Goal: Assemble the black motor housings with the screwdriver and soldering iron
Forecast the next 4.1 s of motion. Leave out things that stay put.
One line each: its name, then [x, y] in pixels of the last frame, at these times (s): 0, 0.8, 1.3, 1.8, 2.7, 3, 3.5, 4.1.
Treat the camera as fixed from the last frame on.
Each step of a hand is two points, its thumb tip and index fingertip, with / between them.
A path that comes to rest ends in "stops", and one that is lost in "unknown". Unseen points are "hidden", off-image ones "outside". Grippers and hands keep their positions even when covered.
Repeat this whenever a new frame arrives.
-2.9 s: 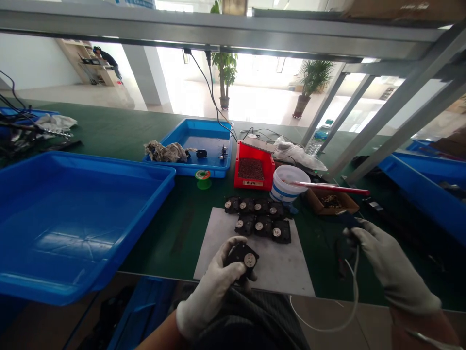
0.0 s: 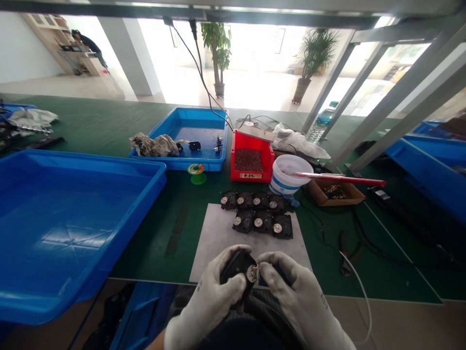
black housing cover with silver motor: [252, 273] [252, 272] [252, 277] [253, 279] stops
blue hand tool with white cable: [263, 277] [265, 282] [267, 286] stops

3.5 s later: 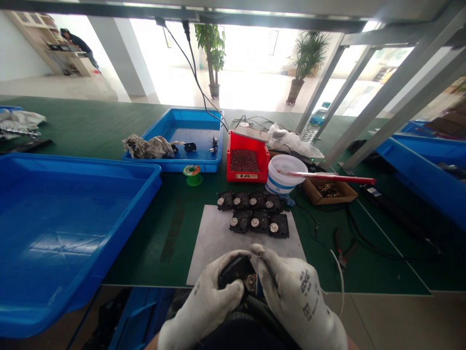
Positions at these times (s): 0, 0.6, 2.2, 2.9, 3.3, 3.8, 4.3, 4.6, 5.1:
black motor housing body: [237, 275] [238, 275] [243, 295] [245, 297] [243, 294] [247, 289] [238, 268] [225, 256] [230, 256]
black housing cover with silver motor: [250, 282] [251, 283] [257, 302] [261, 307] [259, 299] [265, 279] [270, 261] [249, 257] hidden
blue hand tool with white cable: [260, 289] [260, 289] [311, 218] stops
right hand: [263, 259]/[253, 247] [261, 259]/[252, 247] [241, 305]/[262, 300] [245, 297]/[267, 295] [241, 301]/[265, 292] [249, 297]/[263, 300] [279, 254]/[279, 273] [254, 244]/[256, 260] [252, 264]/[241, 265]

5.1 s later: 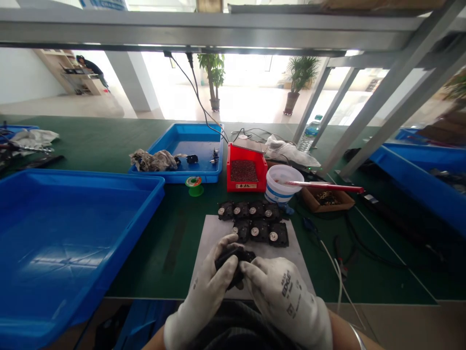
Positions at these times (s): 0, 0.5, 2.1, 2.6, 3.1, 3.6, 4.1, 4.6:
black motor housing body: [233, 262] [248, 252] hidden hidden [245, 215] [243, 215] [245, 219] [248, 220]
left hand: [239, 250]/[238, 236] [249, 250]/[247, 225] unknown
right hand: [254, 270]/[243, 272] [255, 257]/[255, 262] [324, 194]/[324, 191] [321, 194]/[321, 190] [315, 194]/[315, 191] [377, 185]/[366, 195] [267, 223]/[269, 220] [262, 214]/[263, 213]

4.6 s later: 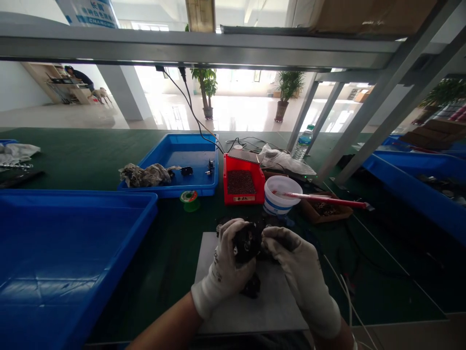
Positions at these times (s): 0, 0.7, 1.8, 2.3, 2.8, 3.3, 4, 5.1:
left hand: [250, 249]/[244, 225] [250, 246]/[242, 223] [252, 253]/[249, 231] [252, 254]/[246, 228] [253, 253]/[243, 225] [253, 251]/[239, 219] [254, 255]/[250, 232] [253, 250]/[248, 238]
right hand: [262, 238]/[262, 234] [258, 235]/[255, 233] [255, 232]/[252, 232] stops

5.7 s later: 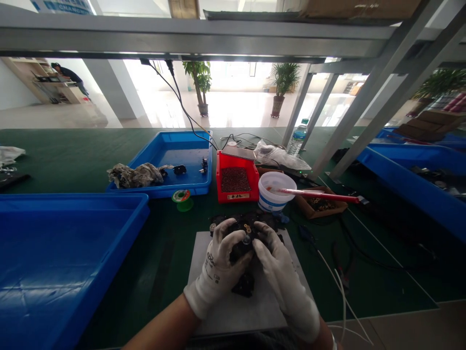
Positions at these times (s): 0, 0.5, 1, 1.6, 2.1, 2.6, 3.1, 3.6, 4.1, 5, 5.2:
black motor housing body: [243, 240] [244, 239] [244, 242] [244, 243] [239, 237] [237, 235] [237, 237] [237, 237] [218, 223] [213, 273] [220, 279]
black housing cover with silver motor: [245, 285] [245, 285] [245, 285] [245, 285] [245, 285] [245, 285] [245, 285] [245, 285] [245, 285] [237, 290] [266, 289]
red-handled brush: [318, 194] [318, 194] [318, 194] [318, 194] [318, 195] [339, 243] [337, 256] [349, 240] [318, 194] [314, 196] [314, 196]
left hand: [244, 247]/[243, 235] [245, 246]/[240, 238] [248, 249]/[239, 237] [250, 251]/[238, 234] [244, 243]/[230, 220] [241, 242]/[227, 216] [242, 243]/[230, 220] [243, 243]/[230, 220] [230, 230]/[200, 204] [209, 284]/[192, 254] [221, 298]/[191, 255]
right hand: [254, 237]/[251, 225] [257, 233]/[256, 223] [250, 241]/[251, 225] [250, 237]/[252, 226] [300, 192]/[308, 189] [385, 237]/[351, 256] [324, 237]/[305, 252] [366, 216]/[335, 233] [293, 189]/[301, 188] [257, 286]/[242, 256] [273, 282]/[264, 253]

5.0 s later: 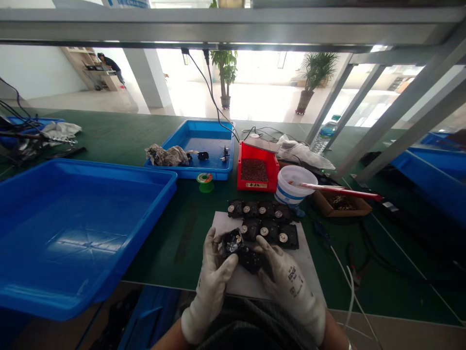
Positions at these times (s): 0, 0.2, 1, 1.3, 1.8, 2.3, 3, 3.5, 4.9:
black motor housing body: [231, 244] [237, 248] [252, 271] [255, 272] [258, 271] [264, 278] [254, 265] [255, 264] [249, 273]
black housing cover with silver motor: [252, 260] [281, 258] [261, 273] [264, 274] [267, 269] [274, 275] [258, 264] [264, 265] [262, 279]
blue hand tool with white cable: [320, 231] [320, 231] [320, 231] [320, 231] [320, 231] [320, 231] [324, 231] [417, 235] [276, 285]
left hand: [227, 251]/[213, 226] [237, 263]/[214, 225] [257, 302]/[245, 231] [260, 301]/[250, 232] [253, 284]/[260, 245] [253, 284]/[264, 256] [263, 264]/[251, 242] [265, 268]/[259, 245] [251, 283]/[261, 253]
right hand: [267, 264]/[257, 235] [285, 259]/[280, 233] [264, 259]/[254, 234] [268, 261]/[262, 232] [270, 270]/[266, 264] [265, 286]/[259, 270] [331, 240]/[325, 242] outside/[404, 255] [274, 260]/[280, 284]

